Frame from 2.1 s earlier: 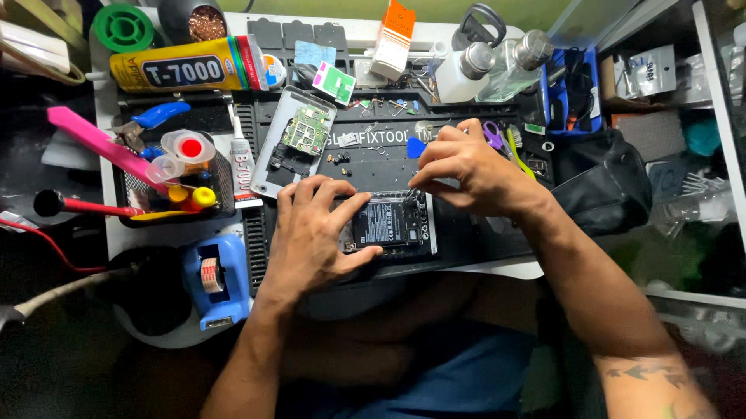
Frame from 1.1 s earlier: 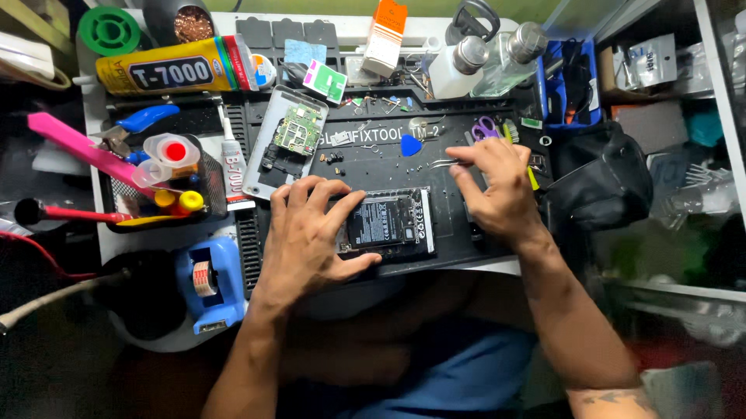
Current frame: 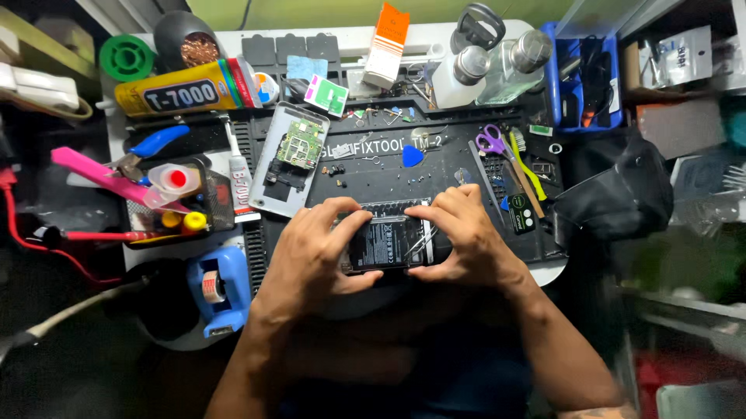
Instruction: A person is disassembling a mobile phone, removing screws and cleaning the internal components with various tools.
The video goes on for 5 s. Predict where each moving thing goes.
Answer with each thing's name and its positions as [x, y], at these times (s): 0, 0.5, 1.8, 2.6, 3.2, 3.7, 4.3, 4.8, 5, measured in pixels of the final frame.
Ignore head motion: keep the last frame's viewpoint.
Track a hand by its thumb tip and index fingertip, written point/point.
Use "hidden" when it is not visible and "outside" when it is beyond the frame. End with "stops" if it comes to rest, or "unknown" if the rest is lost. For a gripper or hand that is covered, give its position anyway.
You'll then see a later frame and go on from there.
opened phone chassis with battery: [375, 243] [366, 232] [341, 261] stops
black plastic speaker module: [416, 241] [417, 232] [398, 255] stops
left hand: [373, 272]/[369, 216] [345, 278]/[318, 182] [368, 298]/[342, 225] [357, 296]/[339, 221] [361, 282]/[342, 223] [361, 285]/[343, 223] [359, 286]/[343, 222] stops
right hand: [403, 271]/[408, 213] [403, 265]/[412, 204] [423, 213]/[430, 202] [425, 208]/[433, 199] stops

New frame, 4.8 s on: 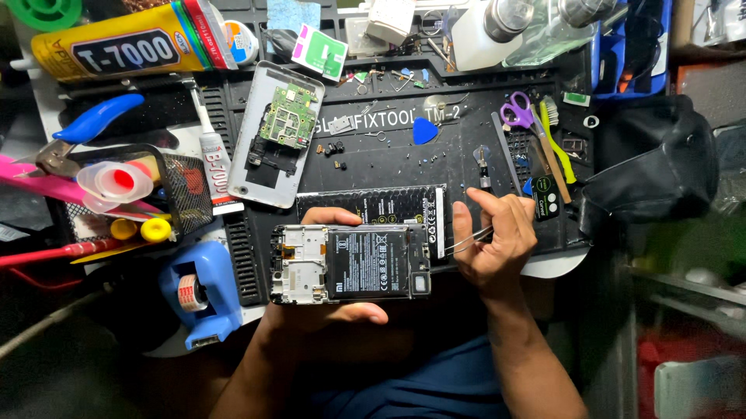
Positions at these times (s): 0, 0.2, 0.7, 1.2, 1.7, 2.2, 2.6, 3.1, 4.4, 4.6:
opened phone chassis with battery: [350, 263] [350, 264] [352, 264] [355, 267] [356, 268] [350, 251] [343, 238] [340, 242] stops
curved metal tweezers: [472, 237] [472, 238] [471, 237] [473, 236] [473, 238] [484, 217] [453, 223] [418, 259] [433, 254] [428, 258]
black plastic speaker module: [420, 262] [420, 263] [422, 260] [426, 266] [427, 267] [417, 243] [408, 226] [404, 227] stops
left hand: [381, 318]/[351, 222] [379, 320]/[352, 223] [383, 310]/[356, 225] [384, 313]/[358, 230] [386, 311]/[361, 231] [386, 293]/[355, 211] [388, 313]/[343, 218] [382, 275]/[337, 202] [377, 276]/[332, 202] [371, 271]/[325, 197]
right hand: [461, 205]/[468, 196] [462, 204]/[467, 195] [461, 204]/[468, 194] [462, 203]/[469, 194] [461, 204]/[468, 194] [490, 226]/[485, 202] [462, 234]/[455, 218] [435, 275]/[426, 264] [438, 257]/[433, 254] [442, 262]/[431, 260]

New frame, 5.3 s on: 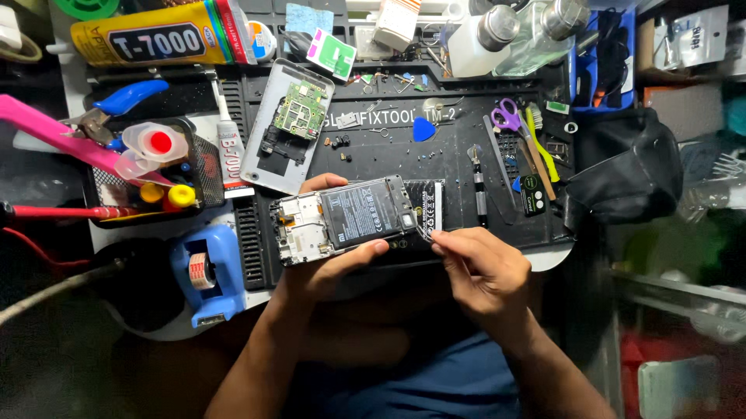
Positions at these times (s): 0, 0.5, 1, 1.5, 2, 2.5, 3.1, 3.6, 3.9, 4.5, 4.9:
opened phone chassis with battery: [344, 220] [342, 215] [343, 218] [342, 218] [347, 220] [344, 222] [351, 230] [351, 220] [355, 222] [387, 220] [388, 219]
curved metal tweezers: [425, 235] [417, 242] [415, 236] [414, 231] [416, 233] [454, 222] [441, 225] [523, 200] [540, 198] [539, 216] [536, 213]
black plastic speaker module: [402, 204] [401, 204] [401, 201] [402, 197] [404, 196] [458, 228] [445, 218] [468, 193] [489, 190] [493, 206] [490, 203]
left hand: [378, 244]/[339, 183] [377, 240]/[337, 184] [382, 239]/[335, 184] [385, 237]/[332, 183] [385, 244]/[336, 185] [382, 248]/[336, 184] [391, 263]/[352, 190] [375, 276]/[347, 177] [330, 226]/[352, 173] [373, 254]/[353, 174] [368, 254]/[363, 189]
right hand: [438, 242]/[428, 240] [432, 248]/[421, 246] [428, 246]/[419, 241] [426, 236]/[418, 234] [423, 241]/[416, 236] [446, 225]/[448, 212] [421, 218]/[418, 202] [461, 210]/[477, 185] [485, 203]/[498, 183] [485, 216]/[501, 198] [482, 216]/[497, 197]

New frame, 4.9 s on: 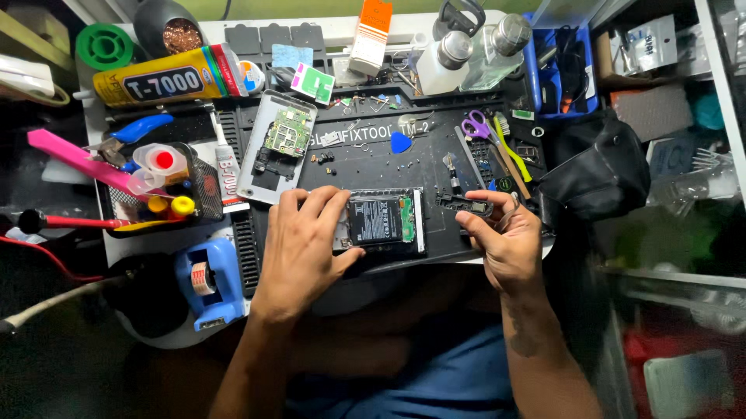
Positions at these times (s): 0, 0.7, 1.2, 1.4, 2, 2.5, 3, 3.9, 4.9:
curved metal tweezers: [511, 211] [504, 205] [461, 212] [455, 208] [459, 176] [446, 183] [444, 206] stops
black plastic speaker module: [465, 204] [456, 197] [415, 225] [404, 224] [359, 178] [349, 185] [344, 190] [355, 204] [343, 207]
wooden-handled paintbrush: [512, 169] [512, 169] [512, 169] [512, 169] [512, 169] [512, 169] [512, 169] [503, 149] [490, 171]
left hand: [355, 256]/[346, 197] [352, 258]/[343, 201] [399, 245]/[393, 212] [398, 240]/[392, 206] [356, 189]/[344, 171] [338, 192]/[330, 170] [336, 200]/[327, 172] [356, 216]/[345, 190] [337, 208]/[333, 180]
right hand: [459, 216]/[471, 198] [449, 209]/[461, 189] [406, 234]/[412, 210] [400, 234]/[405, 210] [466, 194]/[466, 171] [436, 191]/[446, 176] [501, 182]/[505, 177] [498, 160]/[508, 157] [493, 170]/[486, 167]

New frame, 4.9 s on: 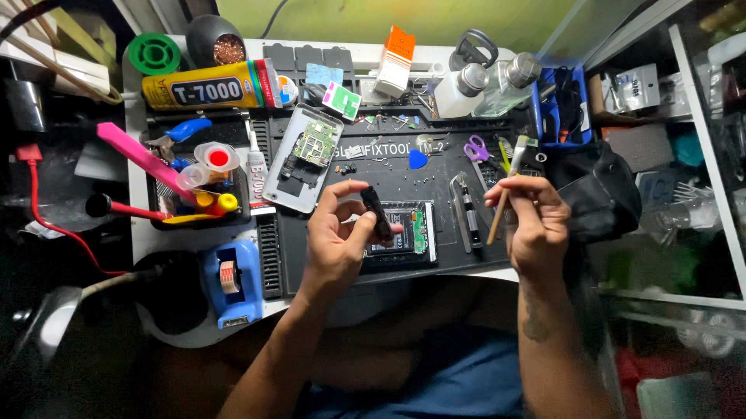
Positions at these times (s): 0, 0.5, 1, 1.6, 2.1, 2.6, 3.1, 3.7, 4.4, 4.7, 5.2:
black plastic speaker module: [377, 214] [394, 209] [402, 206] [395, 224] [395, 227] stops
wooden-handled paintbrush: [507, 190] [486, 187] [471, 192] [459, 206] [458, 211] [471, 198] [471, 202] [473, 204] [464, 203] [467, 197] [466, 197]
left hand: [371, 215]/[368, 189] [406, 241]/[382, 179] [411, 240]/[402, 172] [401, 262]/[399, 193] [402, 266]/[400, 198] stops
right hand: [512, 188]/[507, 185] [471, 187]/[461, 176] [456, 195]/[452, 190] [446, 204]/[441, 209] [441, 211]/[438, 215] [461, 197]/[454, 202] [463, 200]/[459, 200] [461, 204]/[460, 202] [450, 202]/[449, 208] [457, 196]/[454, 201] [454, 194]/[452, 201]

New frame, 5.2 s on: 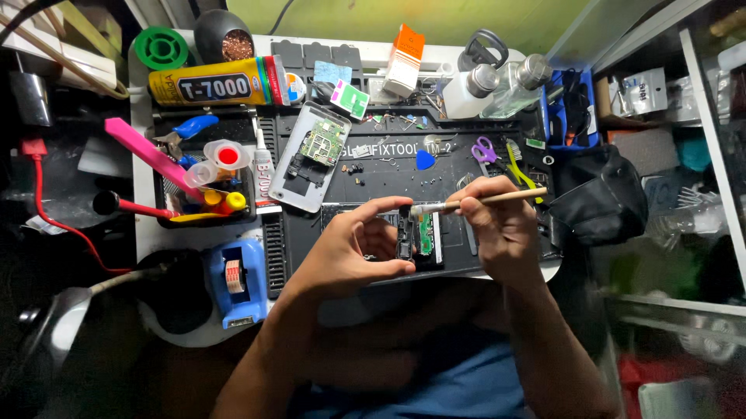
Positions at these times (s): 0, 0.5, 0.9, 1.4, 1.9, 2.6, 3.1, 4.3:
wooden-handled paintbrush: [478, 200] [493, 198] [487, 207] [469, 217] [472, 217] [466, 230] [471, 225] [466, 232]
right hand: [465, 197]/[462, 204] [481, 195]/[477, 200] [473, 206]/[468, 211] [453, 217]/[450, 219] [461, 217]/[455, 219] [451, 234]/[448, 232] [456, 227]/[451, 229] [450, 235]/[445, 239]

